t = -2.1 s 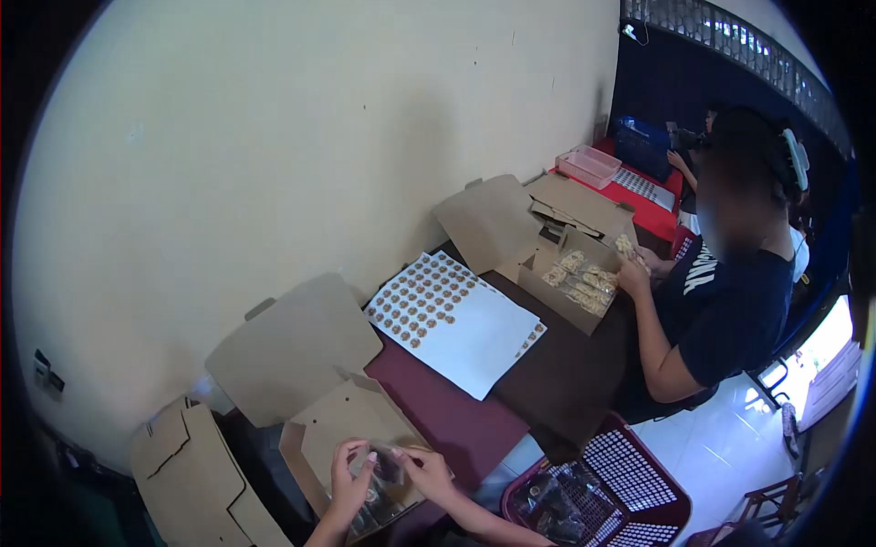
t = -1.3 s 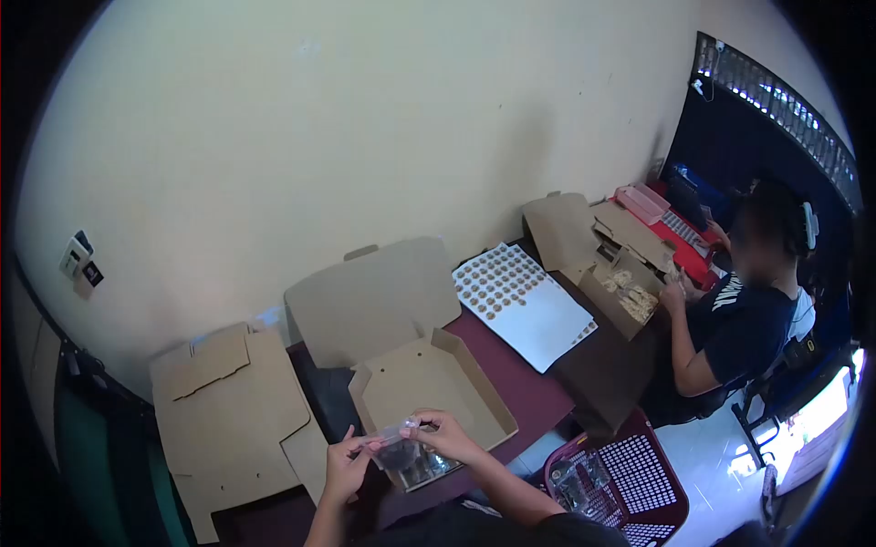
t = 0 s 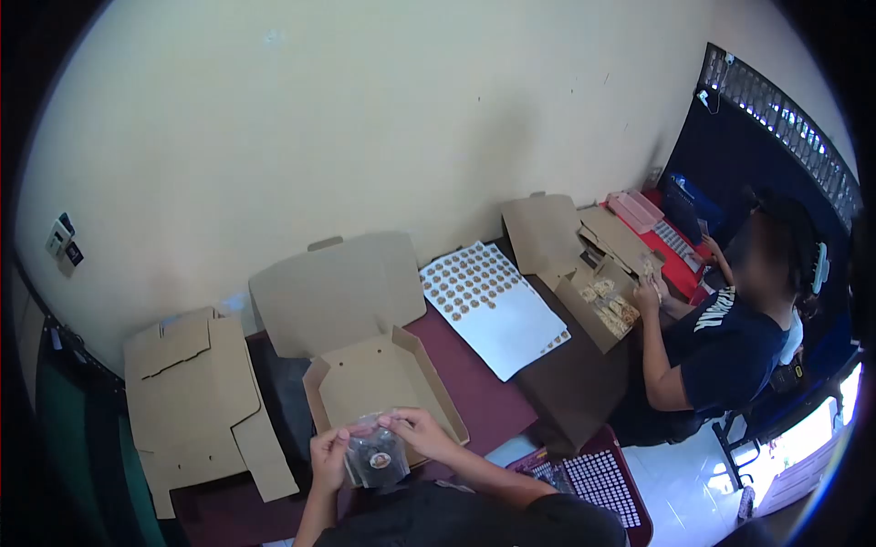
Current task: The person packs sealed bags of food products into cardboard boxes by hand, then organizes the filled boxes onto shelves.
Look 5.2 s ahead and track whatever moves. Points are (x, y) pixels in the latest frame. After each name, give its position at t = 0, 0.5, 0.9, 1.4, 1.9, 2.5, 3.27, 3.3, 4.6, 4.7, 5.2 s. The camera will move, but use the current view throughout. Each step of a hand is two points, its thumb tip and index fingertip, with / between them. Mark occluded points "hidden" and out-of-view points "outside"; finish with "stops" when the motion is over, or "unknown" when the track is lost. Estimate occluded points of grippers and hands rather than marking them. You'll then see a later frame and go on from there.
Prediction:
clear zip bag of dark snacks with round sticker: (375, 453) (377, 418) (371, 407) (372, 403) (369, 406) (380, 420) (401, 417) (401, 416) (374, 426) (372, 433) (401, 425)
left hand: (345, 431)/(360, 428) (378, 414)/(378, 405) (361, 409)/(369, 403) (363, 408)/(360, 400) (365, 415)/(360, 405) (389, 434)/(367, 410) (366, 418)/(357, 400) (369, 420)/(359, 402) (364, 431)/(366, 429) (357, 432)/(356, 437) (375, 422)/(380, 416)
right hand: (384, 423)/(378, 426) (385, 412)/(385, 392) (378, 405)/(369, 397) (375, 403)/(369, 393) (376, 405)/(368, 396) (386, 389)/(379, 392) (401, 393)/(393, 395) (399, 394)/(393, 394) (386, 415)/(372, 420) (383, 415)/(367, 417) (427, 387)/(411, 393)

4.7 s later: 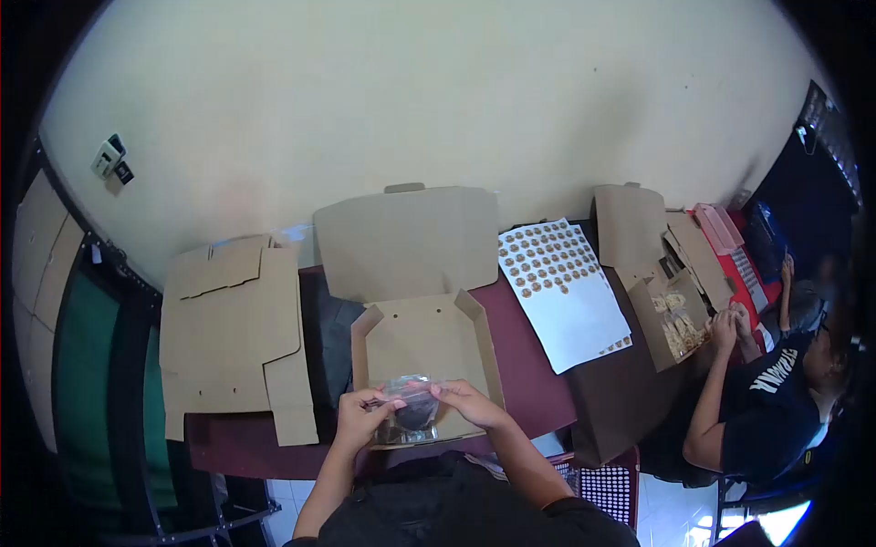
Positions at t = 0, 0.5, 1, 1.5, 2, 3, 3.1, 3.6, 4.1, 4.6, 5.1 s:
clear zip bag of dark snacks with round sticker: (413, 406) (447, 405) (452, 423) (450, 397) (447, 402) (434, 401) (433, 401) (435, 407) (434, 407) stops
left hand: (398, 402)/(395, 406) (420, 398)/(427, 390) (406, 397)/(410, 383) (401, 423)/(392, 404) (397, 434)/(390, 406) (399, 434)/(397, 402) (396, 427)/(391, 397) (400, 421)/(386, 395) (421, 417)/(414, 387) (407, 425)/(391, 388) (408, 425)/(386, 386)
right hand: (432, 391)/(412, 388) (485, 371)/(467, 373) (457, 412)/(432, 420) (450, 398)/(468, 398) (451, 403)/(465, 403) (420, 421)/(416, 403) (418, 421)/(415, 406) (438, 399)/(433, 392) (443, 409)/(440, 401) (440, 416)/(439, 401) (421, 426)/(416, 409)

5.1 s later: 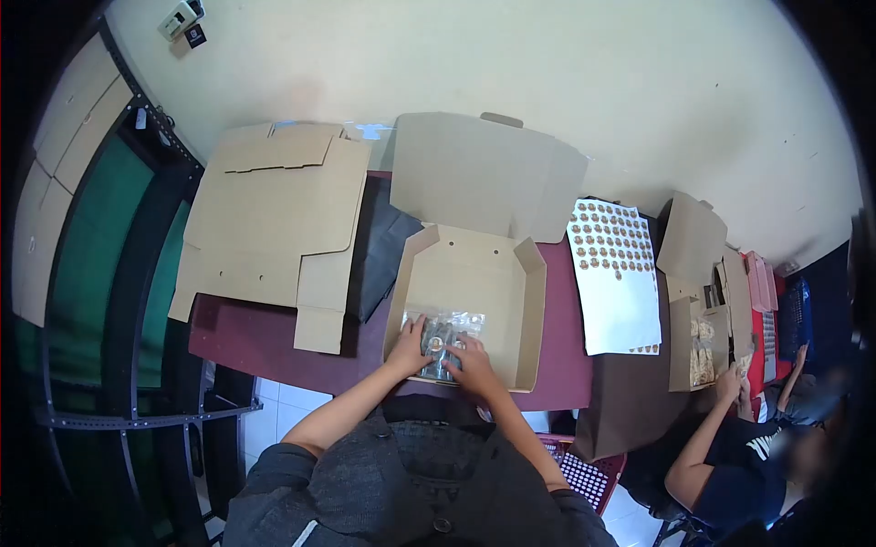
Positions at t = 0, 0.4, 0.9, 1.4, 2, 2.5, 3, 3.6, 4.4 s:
left hand: (433, 359)/(423, 312) (428, 346)/(420, 318) (425, 363)/(429, 347) (452, 380)/(458, 358) (426, 356)/(433, 339) (425, 357)/(431, 342) (425, 357)/(429, 342) (424, 355)/(428, 338) (430, 355)/(432, 333)
right hand: (446, 363)/(446, 345) (453, 360)/(452, 351) (442, 359)/(437, 340) (470, 357)/(471, 347) (475, 354)/(476, 355) (454, 358)/(455, 336) (454, 365)/(454, 346) (460, 359)/(463, 339) (506, 364)/(523, 345)

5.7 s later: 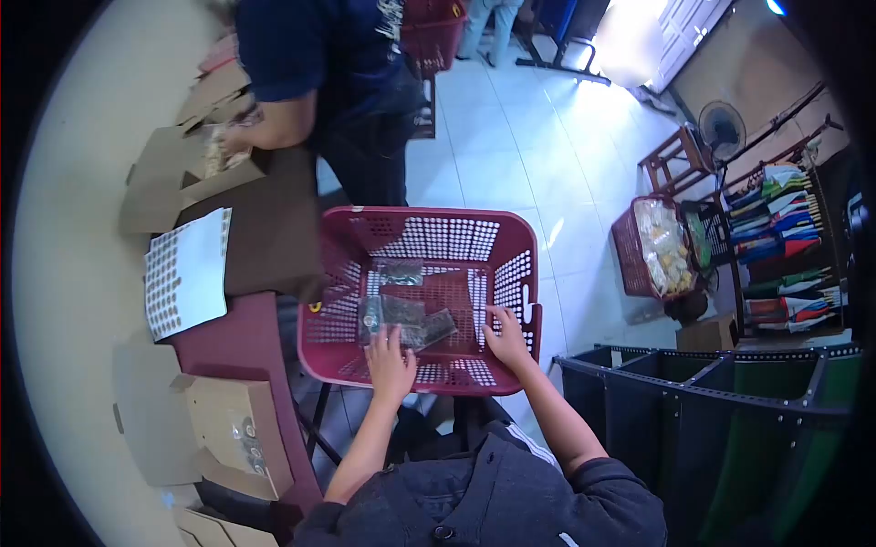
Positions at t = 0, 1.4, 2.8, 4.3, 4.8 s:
clear zip bag of dark snacks with round sticker: (393, 320) (413, 272) (247, 516) (214, 497) (216, 493)
left hand: (404, 350)/(390, 325) (420, 277)/(422, 275) (241, 533)/(243, 520) (209, 505)/(211, 496) (212, 508)/(214, 497)
right hand: (485, 327)/(491, 309) (443, 296)/(444, 268) (242, 506)/(249, 506) (208, 496)/(218, 492) (213, 490)/(220, 486)

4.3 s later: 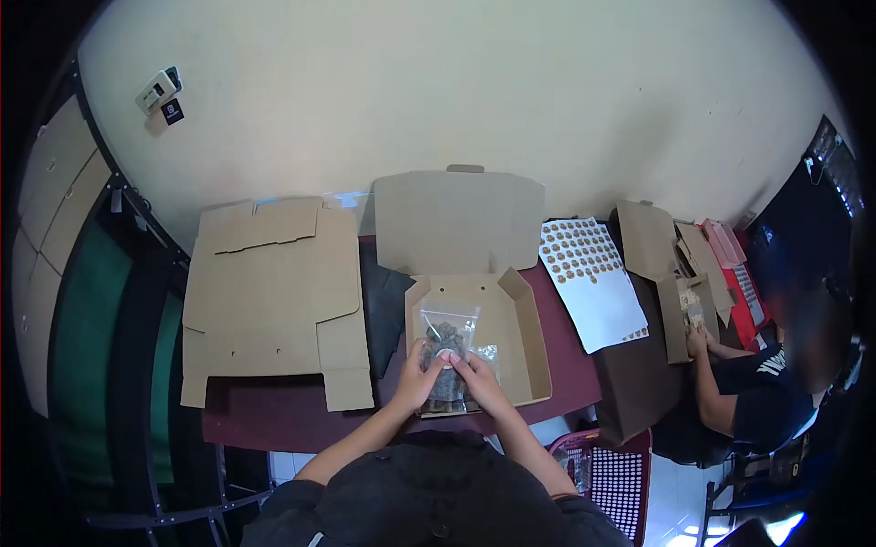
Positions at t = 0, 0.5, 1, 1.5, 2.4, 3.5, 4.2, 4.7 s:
clear zip bag of dark snacks with round sticker: (446, 357) (444, 354) (458, 360) (458, 362) (461, 393) (461, 374) (463, 374) (450, 361)
left hand: (439, 352)/(438, 345) (429, 349)/(432, 345) (454, 378)/(443, 340) (459, 382)/(449, 351) (444, 372)/(447, 370) (458, 372)/(461, 365) (444, 359)/(452, 339) (463, 386)/(445, 340)
right hand: (457, 356)/(445, 357) (453, 355)/(445, 355) (467, 344)/(458, 340) (458, 356)/(460, 342) (469, 375)/(460, 371) (475, 360)/(480, 347) (490, 360)/(478, 358) (487, 358)/(487, 335)

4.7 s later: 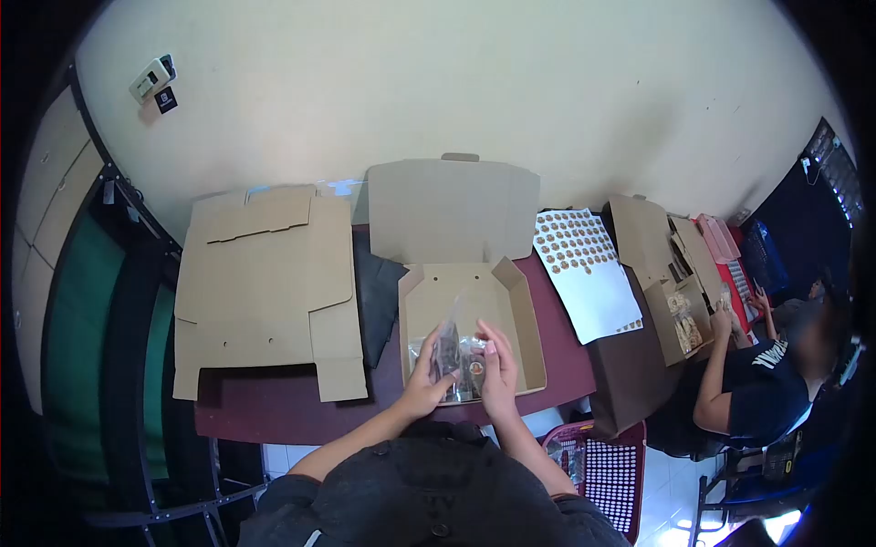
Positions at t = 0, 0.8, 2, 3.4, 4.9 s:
clear zip bag of dark snacks with round sticker: (445, 350) (447, 355) (516, 349) (490, 362) (491, 362)
left hand: (458, 375)/(439, 329) (436, 352)/(442, 343) (451, 379)/(442, 358) (447, 390)/(440, 361) (448, 394)/(443, 370)
right hand: (482, 347)/(482, 324) (454, 356)/(448, 346) (513, 345)/(527, 329) (461, 372)/(462, 358) (480, 373)/(482, 351)

